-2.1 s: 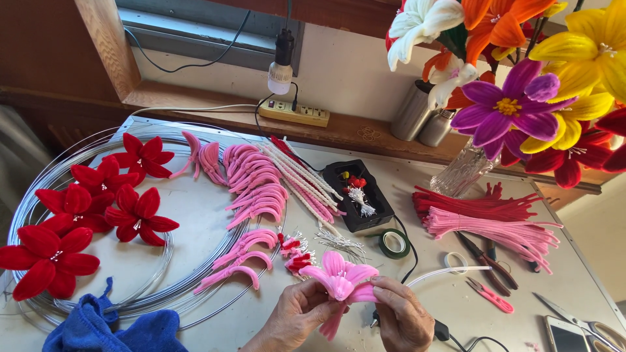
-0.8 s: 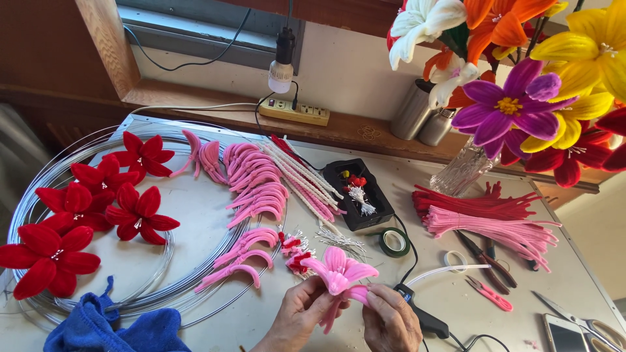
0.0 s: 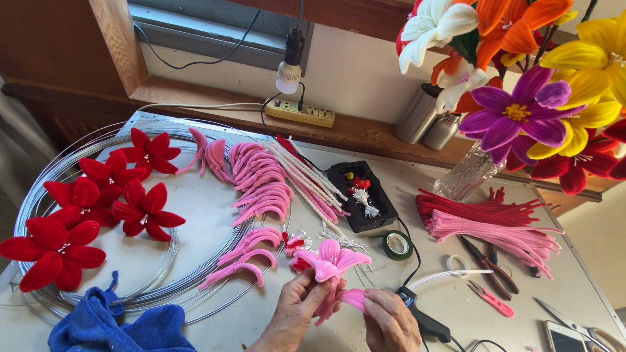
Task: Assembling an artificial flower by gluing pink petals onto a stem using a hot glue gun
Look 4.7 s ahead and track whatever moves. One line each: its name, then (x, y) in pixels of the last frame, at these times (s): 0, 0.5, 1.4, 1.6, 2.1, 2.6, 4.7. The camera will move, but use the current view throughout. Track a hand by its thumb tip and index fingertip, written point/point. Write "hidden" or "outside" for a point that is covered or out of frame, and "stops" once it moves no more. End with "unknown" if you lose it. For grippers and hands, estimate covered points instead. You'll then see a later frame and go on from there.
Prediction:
pink pipe-cleaner flower: (331, 265) (342, 277) (343, 283) (324, 276) (332, 306) (347, 325) (344, 302)
left hand: (332, 281)/(340, 275) (341, 289)/(342, 292) (347, 304)/(338, 286) (333, 298)/(326, 270) (338, 316)/(345, 271) (342, 329)/(338, 320) (341, 348)/(345, 326)
right hand: (358, 306)/(365, 300) (365, 303)/(369, 300) (349, 320)/(355, 315) (346, 313)/(372, 320) (277, 271)/(279, 265) (256, 275)/(258, 269) (345, 336)/(330, 336)

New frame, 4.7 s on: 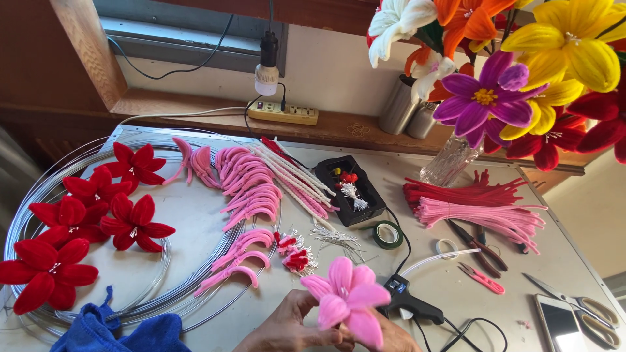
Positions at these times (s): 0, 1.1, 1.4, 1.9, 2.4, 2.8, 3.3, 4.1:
pink pipe-cleaner flower: (344, 296) (355, 262) (348, 296) (321, 279) (332, 290) (336, 290) (336, 289) (328, 282)
left hand: (344, 341)/(347, 319) (319, 282)/(321, 278) (347, 322)/(340, 292) (327, 300)/(325, 281) (331, 300)/(328, 290) (331, 296)/(330, 288) (333, 299)/(329, 286) (319, 288)/(322, 287)
right hand: (348, 328)/(334, 330) (350, 292)/(339, 302) (335, 306)/(329, 309) (345, 300)/(342, 275) (335, 301)/(337, 284) (337, 302)/(338, 293) (339, 302)/(337, 288) (352, 302)/(349, 295)

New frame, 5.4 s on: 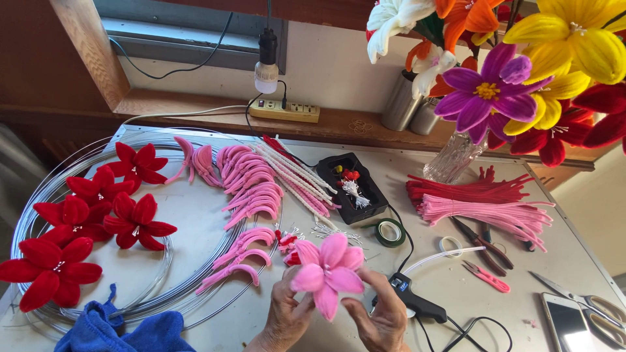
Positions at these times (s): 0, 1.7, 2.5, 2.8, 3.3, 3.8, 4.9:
pink pipe-cleaner flower: (327, 272) (336, 293) (340, 297) (340, 292) (340, 289) (347, 302) (339, 284)
left hand: (323, 285)/(326, 279) (327, 300)/(329, 288) (330, 303)/(332, 299) (334, 305)/(336, 298) (337, 309)/(345, 301) (343, 318)/(342, 311) (339, 305)/(339, 290)

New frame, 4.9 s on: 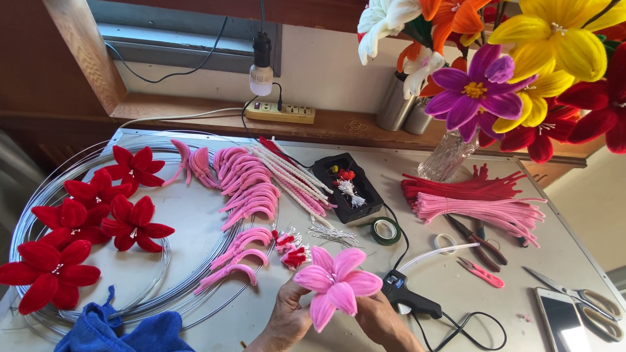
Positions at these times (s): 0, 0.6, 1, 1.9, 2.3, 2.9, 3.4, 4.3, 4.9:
pink pipe-cleaner flower: (335, 280) (349, 312) (347, 306) (343, 309) (322, 277) (329, 281) (326, 280) (321, 276) (330, 297)
left hand: (335, 300)/(335, 285) (343, 315)/(337, 311) (345, 312)/(339, 308) (340, 322)/(341, 299) (328, 300)/(330, 285) (332, 301)/(327, 281) (323, 293)/(319, 277) (321, 290)/(320, 270) (324, 298)/(328, 289)

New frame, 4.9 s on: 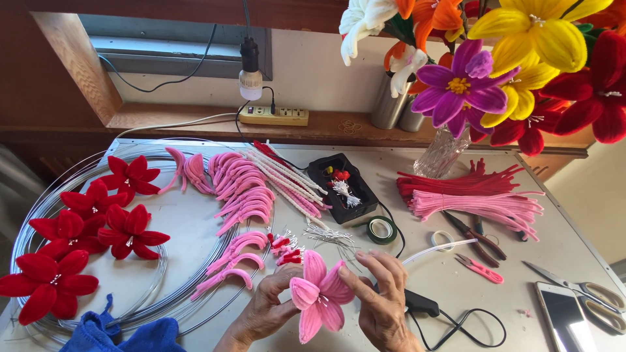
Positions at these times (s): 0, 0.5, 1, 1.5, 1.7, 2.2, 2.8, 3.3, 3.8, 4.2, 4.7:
pink pipe-cleaner flower: (321, 296) (323, 322) (322, 331) (323, 311) (327, 314) (311, 268) (316, 276) (318, 285) (319, 289) (315, 285) (308, 289)
left hand: (315, 297)/(319, 288) (316, 321)/(317, 321) (315, 328)/(315, 331) (312, 315)/(324, 311) (318, 321)/(330, 311) (308, 280)/(305, 270) (315, 293)/(315, 295) (322, 290)/(311, 273) (321, 298)/(315, 284) (321, 297)/(314, 284) (315, 296)/(310, 285)
right hand: (365, 280)/(344, 270) (350, 299)/(344, 297) (342, 294)/(336, 294) (335, 296)/(347, 264) (351, 294)/(344, 269) (337, 312)/(327, 300) (319, 312)/(320, 308) (342, 294)/(337, 300) (361, 280)/(348, 290) (327, 313)/(328, 307) (336, 319)/(333, 303)

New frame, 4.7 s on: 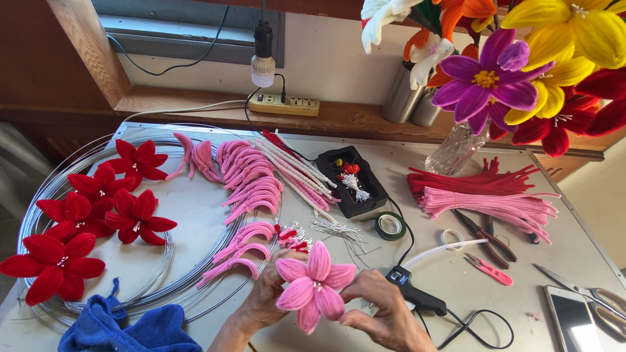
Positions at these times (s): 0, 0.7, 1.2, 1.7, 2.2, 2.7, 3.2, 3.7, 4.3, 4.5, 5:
pink pipe-cleaner flower: (317, 285) (330, 321) (306, 273) (313, 273) (324, 271) (330, 283) (331, 278) (333, 284) (330, 290) (332, 285) (335, 285)
left hand: (323, 292)/(318, 281) (327, 323)/(331, 304) (324, 292)/(333, 286) (327, 295)/(328, 284) (331, 292)/(327, 276) (333, 297)/(329, 283) (333, 294)/(330, 281) (338, 296)/(330, 287) (334, 304)/(333, 283) (331, 300)/(326, 275) (333, 297)/(330, 279)
right hand: (345, 317)/(342, 300) (351, 294)/(341, 278) (338, 287)/(327, 270) (331, 294)/(340, 272) (337, 288)/(341, 275) (341, 293)/(338, 284) (338, 293)/(334, 284) (334, 297)/(333, 285) (344, 303)/(327, 295) (353, 305)/(333, 278) (341, 299)/(340, 284)

